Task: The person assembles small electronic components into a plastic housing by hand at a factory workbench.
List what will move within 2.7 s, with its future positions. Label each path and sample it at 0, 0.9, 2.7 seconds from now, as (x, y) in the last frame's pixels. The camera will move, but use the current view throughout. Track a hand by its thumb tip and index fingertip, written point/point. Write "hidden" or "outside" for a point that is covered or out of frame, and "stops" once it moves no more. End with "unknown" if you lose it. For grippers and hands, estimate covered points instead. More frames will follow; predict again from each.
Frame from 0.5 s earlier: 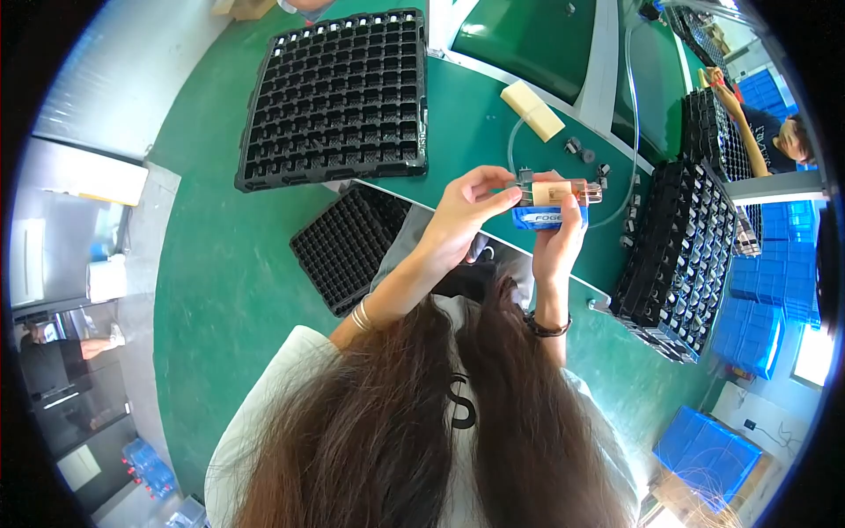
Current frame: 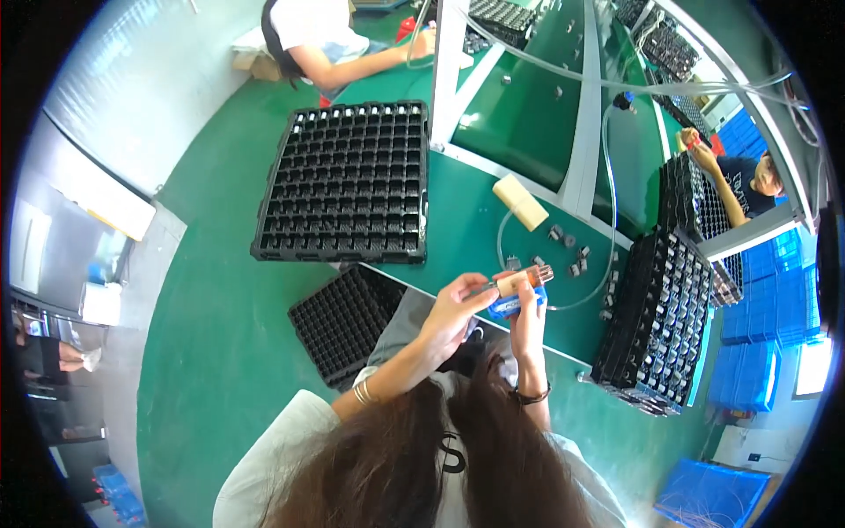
blue and copper handheld tool with air hose: (518, 290) (542, 189) (536, 188)
left hand: (493, 292)/(489, 280) (439, 275)/(445, 268) (411, 277)/(417, 269)
right hand: (524, 281)/(508, 275) (524, 195)/(547, 180) (523, 196)/(540, 192)

